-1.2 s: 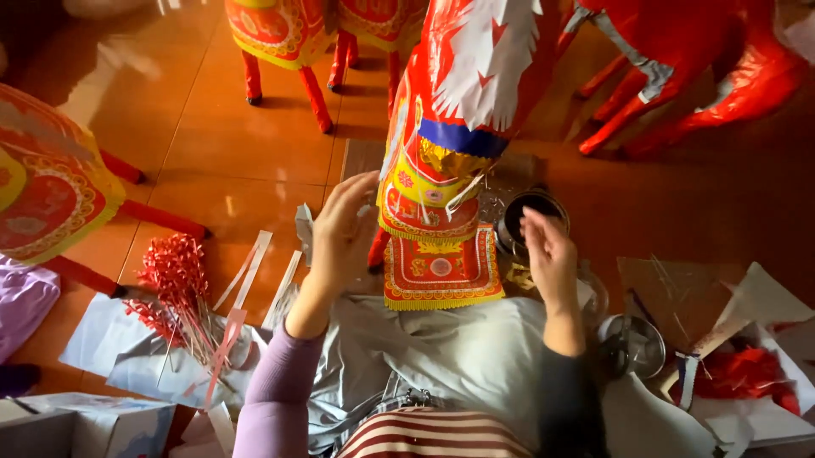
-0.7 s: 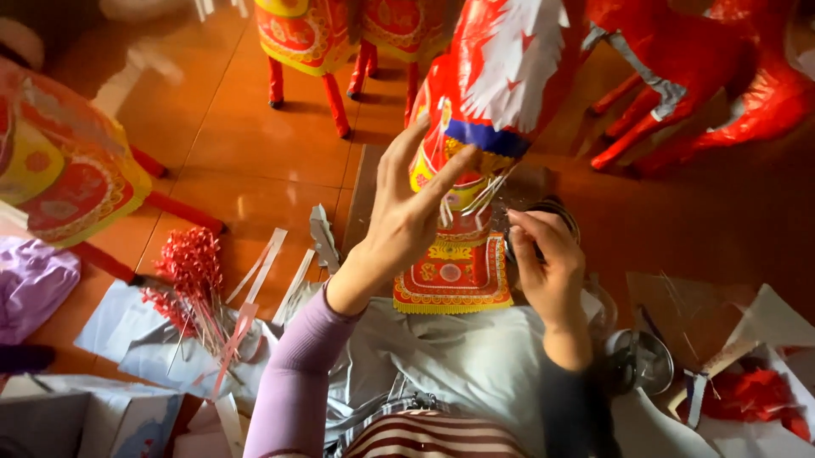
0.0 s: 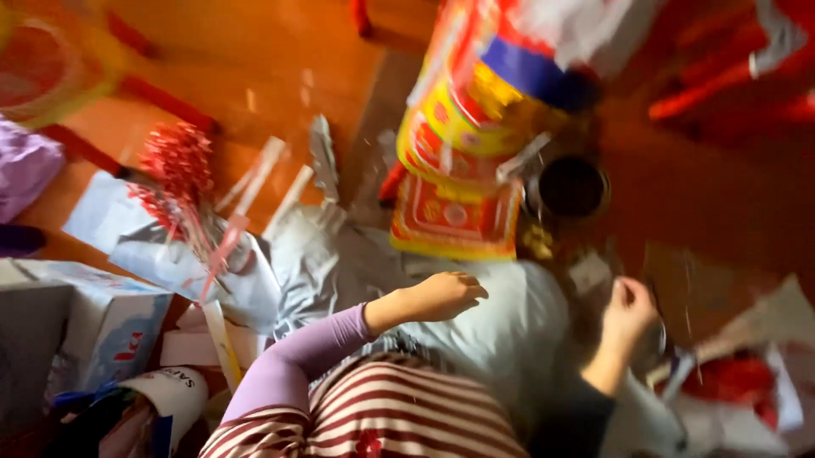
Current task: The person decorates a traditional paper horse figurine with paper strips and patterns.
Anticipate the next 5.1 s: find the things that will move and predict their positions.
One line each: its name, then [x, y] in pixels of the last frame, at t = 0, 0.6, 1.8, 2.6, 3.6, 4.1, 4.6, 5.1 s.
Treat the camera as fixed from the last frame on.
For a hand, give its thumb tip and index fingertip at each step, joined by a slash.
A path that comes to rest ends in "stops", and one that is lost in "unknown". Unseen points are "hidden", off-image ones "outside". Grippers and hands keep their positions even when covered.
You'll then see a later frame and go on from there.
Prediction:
paper horse eye cutout: hidden hidden [597, 284] [596, 273] [437, 251] [432, 251] [404, 124] outside
paper horse eye cutout: hidden hidden hidden hidden hidden [596, 263] [700, 255] [765, 170]
left hand: [475, 308]/[486, 298] [453, 369]/[474, 367] [460, 369]/[487, 365] [462, 371]/[487, 369] [435, 250]/[439, 257] [430, 250]/[434, 248] [401, 134]/[400, 122] outside
right hand: [618, 281]/[623, 276] [584, 312]/[586, 306] [598, 281]/[607, 279] [591, 273]/[609, 272] [576, 264]/[578, 265] [604, 258]/[609, 256] [711, 250]/[724, 250] [793, 164]/[800, 160]

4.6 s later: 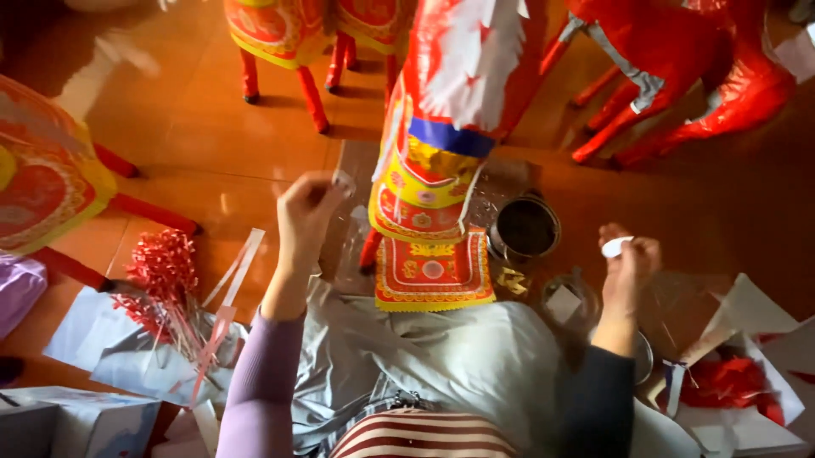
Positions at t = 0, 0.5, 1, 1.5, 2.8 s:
paper horse eye cutout: [344, 182] [447, 49] [460, 35] [453, 41] [455, 51]
paper horse eye cutout: [616, 247] [599, 157] [576, 84] [555, 73] [556, 73]
left hand: [342, 190]/[340, 181] [441, 51]/[440, 40] [457, 43]/[437, 27] [449, 48]/[443, 38] [417, 91]/[445, 59]
right hand: [622, 241]/[632, 238] [613, 149]/[616, 146] [588, 69]/[602, 61] [562, 66]/[578, 62] [585, 74]/[589, 67]

